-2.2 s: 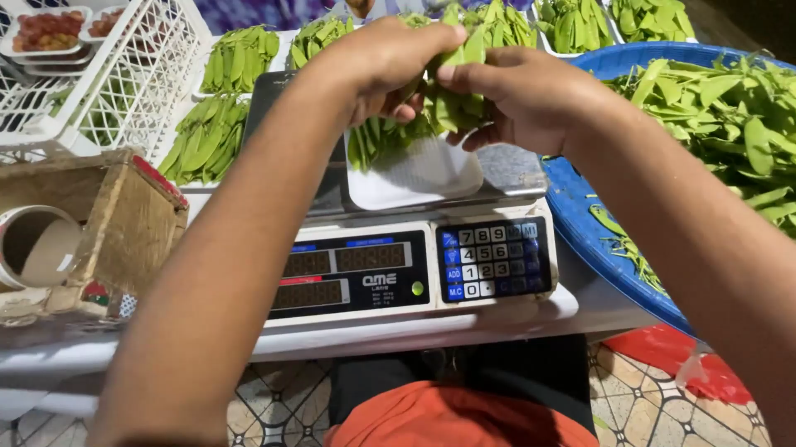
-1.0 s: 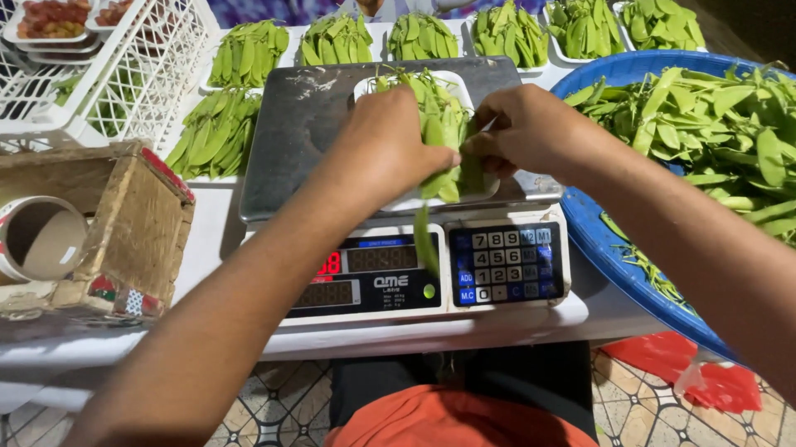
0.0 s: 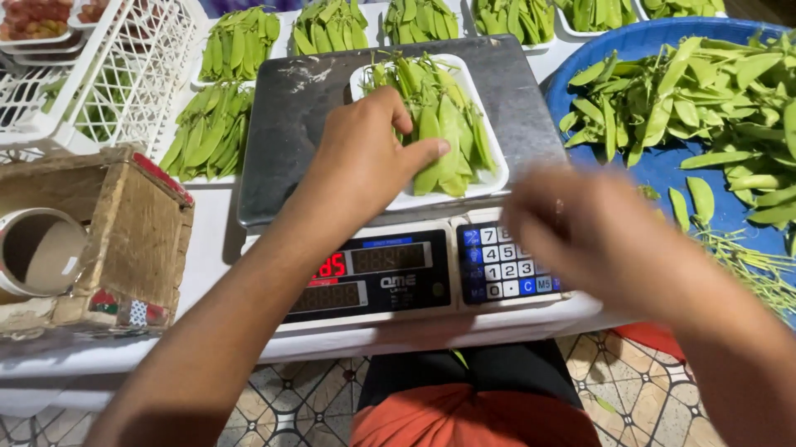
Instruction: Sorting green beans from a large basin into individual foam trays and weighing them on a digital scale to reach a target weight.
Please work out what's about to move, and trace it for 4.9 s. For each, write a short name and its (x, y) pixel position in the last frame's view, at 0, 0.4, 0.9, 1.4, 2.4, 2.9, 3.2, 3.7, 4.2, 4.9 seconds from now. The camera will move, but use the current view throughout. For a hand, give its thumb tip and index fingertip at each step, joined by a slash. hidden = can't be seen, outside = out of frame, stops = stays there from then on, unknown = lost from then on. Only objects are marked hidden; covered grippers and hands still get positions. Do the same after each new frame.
flat green pea pod: (460, 359) (460, 359) (489, 351) (534, 340) (468, 32) (466, 48) (465, 57) (463, 71) hidden hidden
left hand: (442, 149)/(412, 146) (417, 112)/(405, 124) (420, 153)/(404, 128) (391, 147)/(388, 138) (359, 76)/(368, 96) (377, 81)/(379, 95) (376, 81)/(379, 94) (374, 80)/(378, 90) (374, 81)/(378, 92) (456, 146)/(431, 122)
right hand: (518, 225)/(510, 241) (473, 386)/(463, 346) (451, 383)/(456, 377) (583, 335)/(505, 337) (483, 28)/(474, 28) (466, 68)/(461, 76) (464, 65)/(444, 45) (464, 59)/(466, 53) (462, 86)/(461, 86) (478, 152)/(494, 148)

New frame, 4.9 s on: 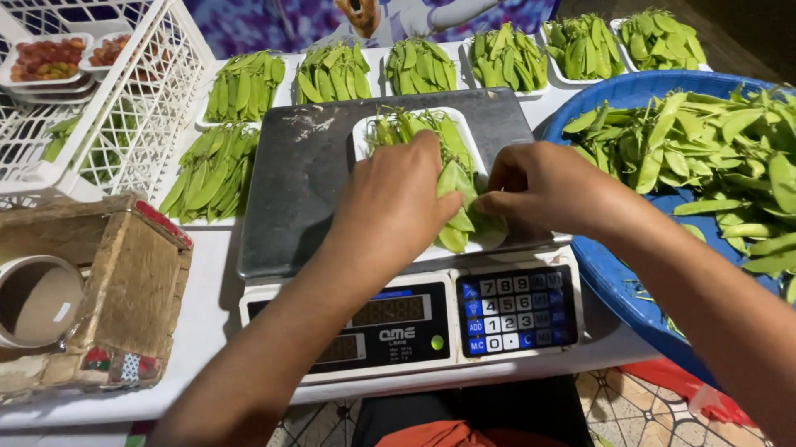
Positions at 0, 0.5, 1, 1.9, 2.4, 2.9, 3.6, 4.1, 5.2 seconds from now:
bunch of green pea pods: (442, 180) (445, 182) (422, 183) (412, 168) (402, 171) (421, 181) stops
left hand: (459, 202)/(434, 178) (453, 208)/(438, 187) (374, 192)/(368, 176) (386, 197)/(386, 180) (366, 179)/(368, 163) (368, 181)/(366, 162) (373, 187)/(372, 161) (375, 188)/(374, 166) (333, 214)/(335, 198)
right hand: (479, 205)/(494, 201) (494, 178)/(489, 171) (492, 180)/(485, 170) (429, 201)/(434, 195) (416, 206)/(418, 180) (467, 169)/(464, 162) (485, 171)/(484, 176) (456, 224)/(462, 222) (665, 204)/(660, 211)

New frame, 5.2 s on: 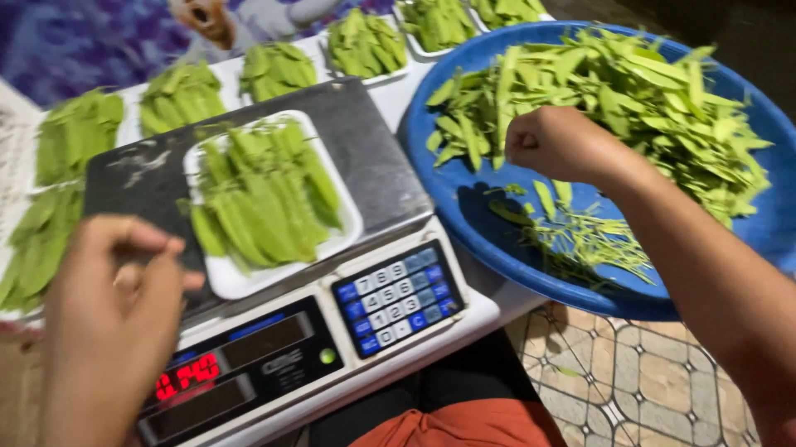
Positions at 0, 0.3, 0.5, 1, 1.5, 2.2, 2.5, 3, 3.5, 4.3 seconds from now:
broad green pea pod: (562, 191) (565, 179) (568, 171) (574, 146) (538, 161) (505, 209) (486, 220) (515, 224) (531, 247) (537, 250)
left hand: (159, 263)/(156, 245) (379, 361)/(384, 348) (481, 338)/(492, 336) (552, 221)/(535, 195) (533, 159)/(526, 153) (504, 161)/(500, 170) (484, 181)/(475, 171) (502, 167)/(500, 155) (541, 186)/(530, 172) (550, 198)/(555, 180)
right hand: (516, 156)/(514, 163) (536, 192)/(555, 155) (540, 198)/(539, 164) (574, 161)/(564, 141) (537, 184)/(523, 160) (527, 204)/(523, 197) (526, 215)/(533, 211) (554, 150)/(543, 150) (590, 171)/(590, 165) (600, 152)/(578, 145)

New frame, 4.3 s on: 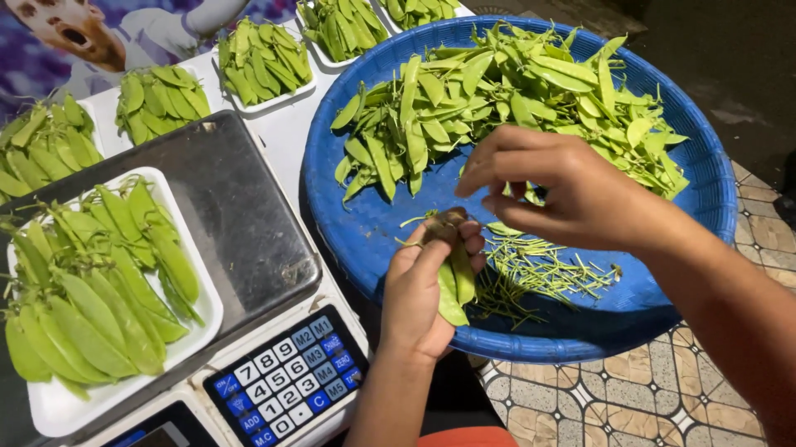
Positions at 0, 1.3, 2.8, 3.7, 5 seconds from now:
broad green pea pod: (448, 296) (475, 325) (466, 304) (467, 322) (459, 294)
left hand: (454, 239)/(458, 216) (494, 240)/(501, 250) (503, 225)/(480, 215) (481, 226)/(485, 244) (414, 208)/(450, 202)
right hand: (485, 198)/(460, 192) (509, 238)/(521, 253) (496, 219)/(482, 202) (512, 172)/(496, 150) (479, 241)/(464, 234)

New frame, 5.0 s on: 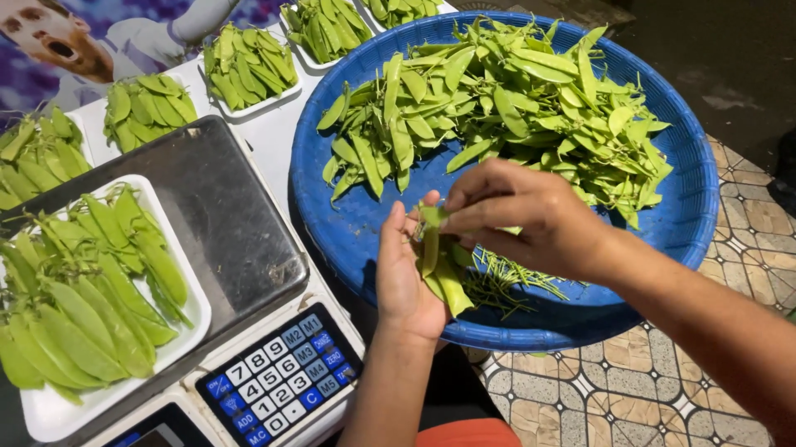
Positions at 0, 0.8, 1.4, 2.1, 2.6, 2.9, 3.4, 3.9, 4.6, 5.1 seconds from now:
broad green pea pod: (445, 288) (443, 285) (441, 289) (443, 291) (449, 314) (453, 319) (456, 316) (454, 304) (459, 319) (448, 296)
long green pea pod: hidden hidden (524, 209) (488, 186) (461, 245) (475, 233) (492, 234) (551, 263) (505, 297) (478, 253)
left hand: (397, 205)/(433, 197) (383, 207)/(426, 190) (396, 204)/(428, 199) (401, 203)/(436, 202) (459, 221)/(458, 222) (471, 227)/(468, 227) (481, 230)/(482, 213) (465, 220)/(458, 203) (503, 257)/(491, 211) (447, 211)/(437, 193)
right hand: (459, 235)/(444, 228) (502, 225)/(501, 218) (508, 184)/(512, 175) (506, 207)/(499, 211) (476, 213)/(454, 186) (490, 184)/(481, 183) (509, 191)/(499, 186) (562, 223)/(563, 235) (537, 235)/(546, 254) (482, 261)/(477, 263)

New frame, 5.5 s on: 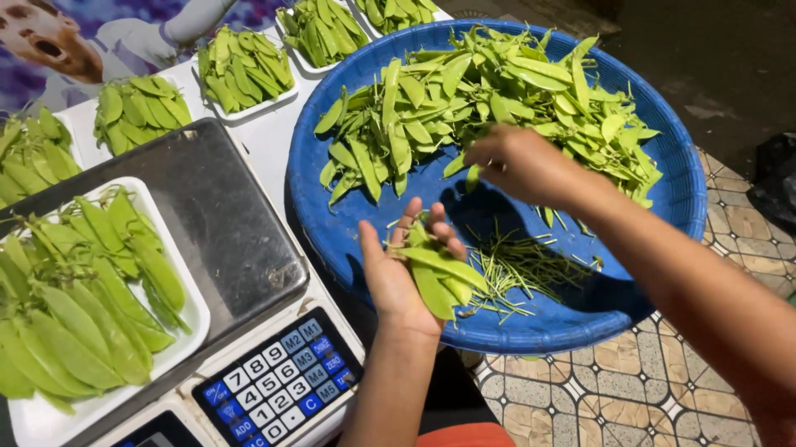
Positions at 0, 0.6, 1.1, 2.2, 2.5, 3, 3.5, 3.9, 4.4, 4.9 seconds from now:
long green pea pod: (442, 264) (453, 281) (453, 277) hidden hidden hidden hidden hidden hidden hidden
small green pea pod: (473, 178) (459, 172) (447, 168) (478, 248) (471, 210) (439, 255) hidden hidden hidden hidden
slender green pea pod: (456, 164) (453, 166) hidden (470, 178) (470, 178) (460, 178) (457, 199) (454, 219) (449, 250) hidden
left hand: (363, 219)/(417, 200) (406, 215)/(409, 196) (405, 214)/(405, 196) (408, 208)/(401, 194) (396, 202)/(412, 195) (410, 201)/(422, 192) (413, 210)/(426, 193) (409, 210)/(426, 194) (397, 206)/(423, 197) (420, 212)/(425, 195)
right hand: (482, 169)/(467, 159) (465, 159)/(462, 154) (461, 183)/(455, 179) (492, 255)/(492, 255) (498, 214)/(495, 227) (474, 189)/(455, 167) (469, 207)/(459, 187) (478, 209)/(474, 195) (478, 158)/(468, 151) (508, 171)/(501, 155)

